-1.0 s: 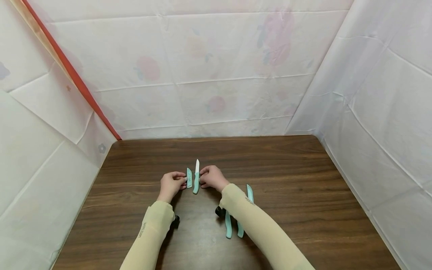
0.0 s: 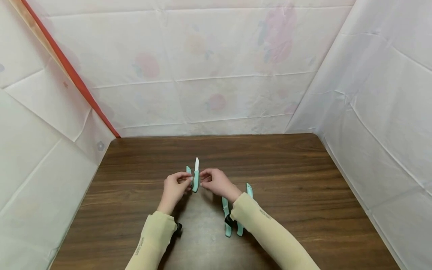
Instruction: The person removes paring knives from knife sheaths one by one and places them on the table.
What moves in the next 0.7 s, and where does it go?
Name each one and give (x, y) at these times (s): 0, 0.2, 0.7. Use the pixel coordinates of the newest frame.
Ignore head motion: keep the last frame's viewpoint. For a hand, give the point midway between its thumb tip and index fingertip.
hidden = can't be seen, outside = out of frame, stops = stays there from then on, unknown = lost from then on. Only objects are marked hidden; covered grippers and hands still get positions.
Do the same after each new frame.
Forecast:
left hand: (186, 178) (188, 179) (196, 185)
right hand: (194, 180) (194, 183) (198, 192)

